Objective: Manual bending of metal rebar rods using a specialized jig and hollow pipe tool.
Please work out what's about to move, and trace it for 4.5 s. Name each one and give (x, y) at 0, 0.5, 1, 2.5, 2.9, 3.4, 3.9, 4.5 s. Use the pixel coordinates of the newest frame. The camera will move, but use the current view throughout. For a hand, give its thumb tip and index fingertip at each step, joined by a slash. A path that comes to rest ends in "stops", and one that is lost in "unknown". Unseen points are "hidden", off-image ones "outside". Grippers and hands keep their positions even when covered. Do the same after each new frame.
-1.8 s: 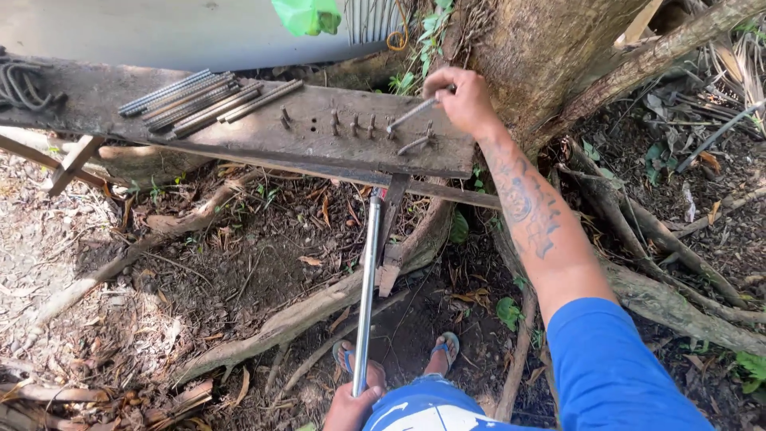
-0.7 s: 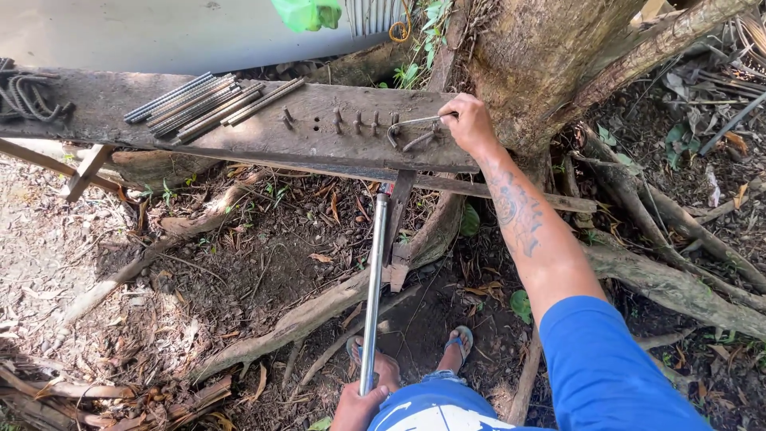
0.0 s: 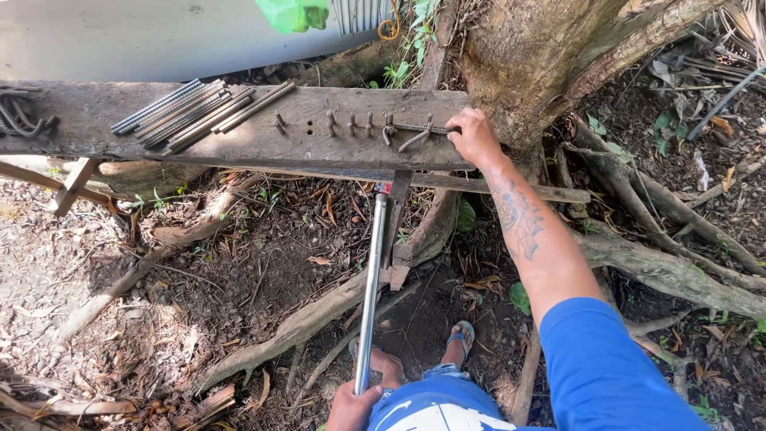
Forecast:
shiny hollow metal pipe: (371, 295) (352, 295) (332, 303) (514, 182) (505, 182) (525, 168) (515, 166) (509, 185)
bent rebar piece: (416, 128) (421, 126) (422, 131) (357, 131) (349, 149) (358, 158) (356, 168) (362, 173)
left hand: (379, 391)/(373, 400) (358, 387)/(349, 396) (342, 398)/(332, 402) (381, 107)/(387, 99) (371, 121)/(380, 114) (374, 130)/(386, 121) (382, 139)/(392, 133) (379, 145)/(386, 136)
right hand: (447, 137)/(447, 128) (449, 135)/(445, 129) (449, 141)/(444, 134) (505, 188)/(512, 188) (493, 188)/(499, 186) (508, 177)/(514, 163) (500, 177)/(505, 163) (491, 192)/(497, 172)

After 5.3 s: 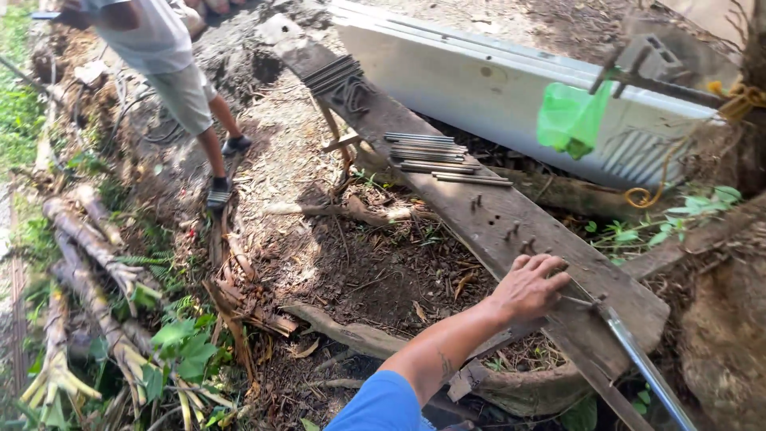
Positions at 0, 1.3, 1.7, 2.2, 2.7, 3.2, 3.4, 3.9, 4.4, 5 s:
shiny hollow metal pipe: (652, 376) hidden (703, 413) (739, 416) (723, 416) (704, 413) (703, 414) (696, 416) (702, 415) (704, 422)
bent rebar piece: (577, 300) (592, 266) (592, 266) (592, 266) (592, 266) (592, 266) (582, 270) (579, 274) (590, 273) (614, 261)
left hand: (558, 296)/(569, 276) (460, 384)/(469, 351) (282, 411)/(294, 398) unknown

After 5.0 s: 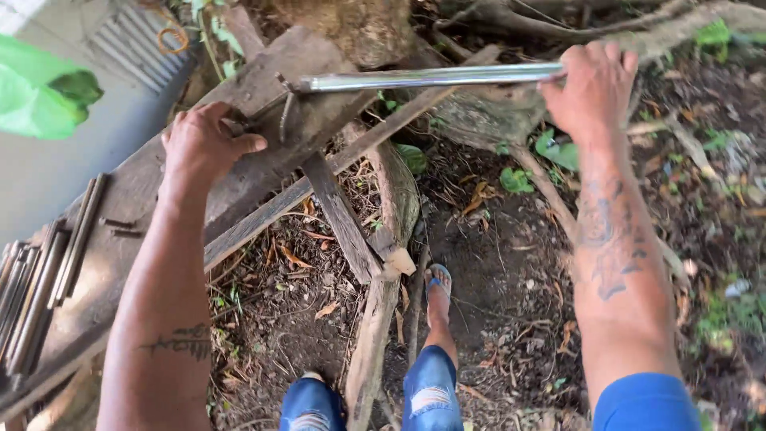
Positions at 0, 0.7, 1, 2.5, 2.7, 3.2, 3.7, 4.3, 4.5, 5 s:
shiny hollow metal pipe: (436, 78) (406, 135) (418, 159) (435, 152) (432, 150) (432, 151) (436, 129) (426, 159) (418, 172) (417, 190)
bent rebar piece: (267, 107) (253, 149) (266, 158) (267, 146) (267, 143) (272, 146) (268, 136) (273, 117) (277, 124) (266, 129)
left hand: (267, 152)/(233, 113) (239, 188)/(202, 153) (239, 195)/(204, 166) (237, 180)/(187, 94) (239, 190)/(192, 103) (244, 190)/(203, 98) (253, 178)/(210, 90) (247, 157)/(197, 73) (250, 163)/(202, 74) (249, 178)/(206, 88)
right hand: (543, 87)/(563, 80) (508, 153)/(527, 149) (515, 189)/(537, 190) (541, 178)/(550, 178) (537, 179)/(550, 180) (535, 176)/(551, 176) (574, 149)/(580, 148) (532, 226)/(547, 209) (512, 242)/(540, 248) (502, 275)/(527, 288)

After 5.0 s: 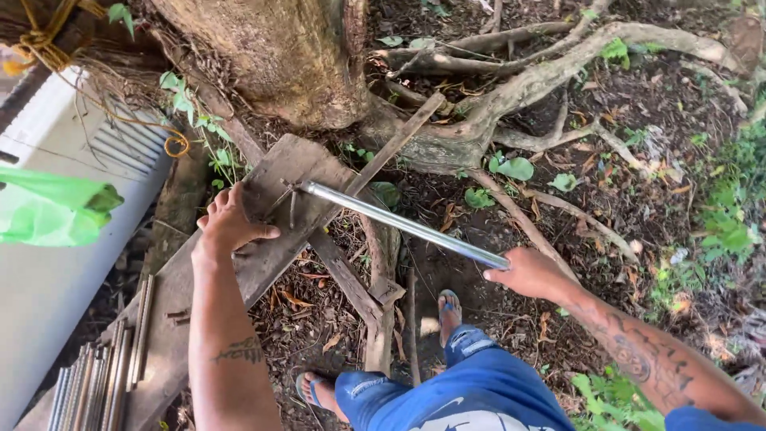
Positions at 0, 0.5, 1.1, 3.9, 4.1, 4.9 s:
shiny hollow metal pipe: (408, 225) (413, 243) (415, 248) hidden hidden (368, 308)
bent rebar piece: (279, 201) (282, 216) (285, 220) (313, 206) (318, 217) (318, 217)
left hand: (278, 241)/(237, 181) (281, 256)/(242, 193) (284, 259)/(248, 193) (310, 245)/(268, 205) (349, 352)/(332, 334) (399, 374)/(383, 369)
right hand: (488, 278)/(511, 285) (493, 298)/(515, 304) (495, 307)/(520, 310) unknown

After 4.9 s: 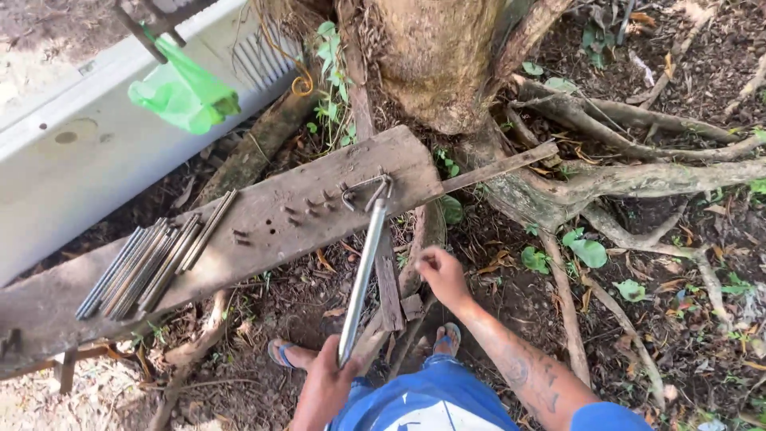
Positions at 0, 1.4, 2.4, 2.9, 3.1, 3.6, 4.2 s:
shiny hollow metal pipe: (361, 285) (338, 273) (342, 282) (341, 276) (351, 271) (356, 289) (359, 295)
bent rebar piece: (365, 183) (365, 185) (372, 186) (370, 189) (381, 187) (393, 175) (388, 182)
left hand: (361, 355)/(349, 342) (340, 325)/(334, 327) (344, 336)/(343, 347) (345, 330)/(340, 333) (356, 327)/(348, 325) (364, 345)/(361, 347) (366, 354)/(364, 351)
right hand: (418, 264)/(419, 260) (389, 210)/(391, 184) (390, 200)/(396, 186) (388, 202)/(394, 184) (395, 186)/(396, 181) (410, 181)/(411, 167) (388, 190)/(383, 184)

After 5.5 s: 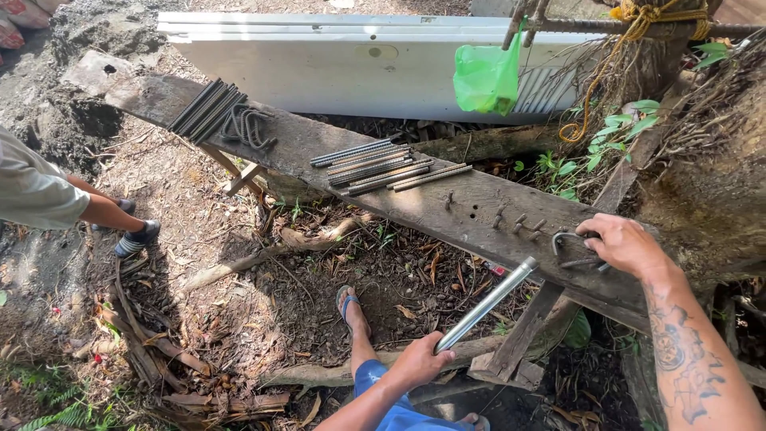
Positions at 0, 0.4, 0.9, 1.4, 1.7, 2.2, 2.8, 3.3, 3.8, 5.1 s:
shiny hollow metal pipe: (485, 306) (485, 308) (473, 301) (438, 321) (406, 339) (309, 373) (292, 374) (315, 332) (322, 332) (374, 286)
bent rebar piece: (574, 238) (572, 241) (559, 226) (554, 223) (457, 223) (306, 148) (240, 120) (240, 120) (240, 120) hidden
short straight rebar rod: (433, 178) (433, 178) (433, 178) (433, 178) (433, 178) (433, 178) (433, 178) (433, 178) (403, 177) (584, 227)
left hand: (454, 355)/(444, 351) (454, 356)/(443, 352) (445, 350)/(436, 346) (419, 369)/(407, 370) (387, 387)/(376, 387) (319, 417)/(313, 417) (308, 410)/(301, 417) (317, 374)/(308, 375) (327, 373)/(319, 373) (371, 342)/(361, 336)
right hand: (587, 243)/(581, 233) (584, 245)/(579, 235) (561, 238)/(563, 225) (547, 231)/(548, 222) (462, 228)/(460, 217) (315, 156)/(316, 152) (274, 216)/(272, 208) (450, 174)/(439, 171) (445, 172)/(435, 170) (595, 276)/(590, 271)

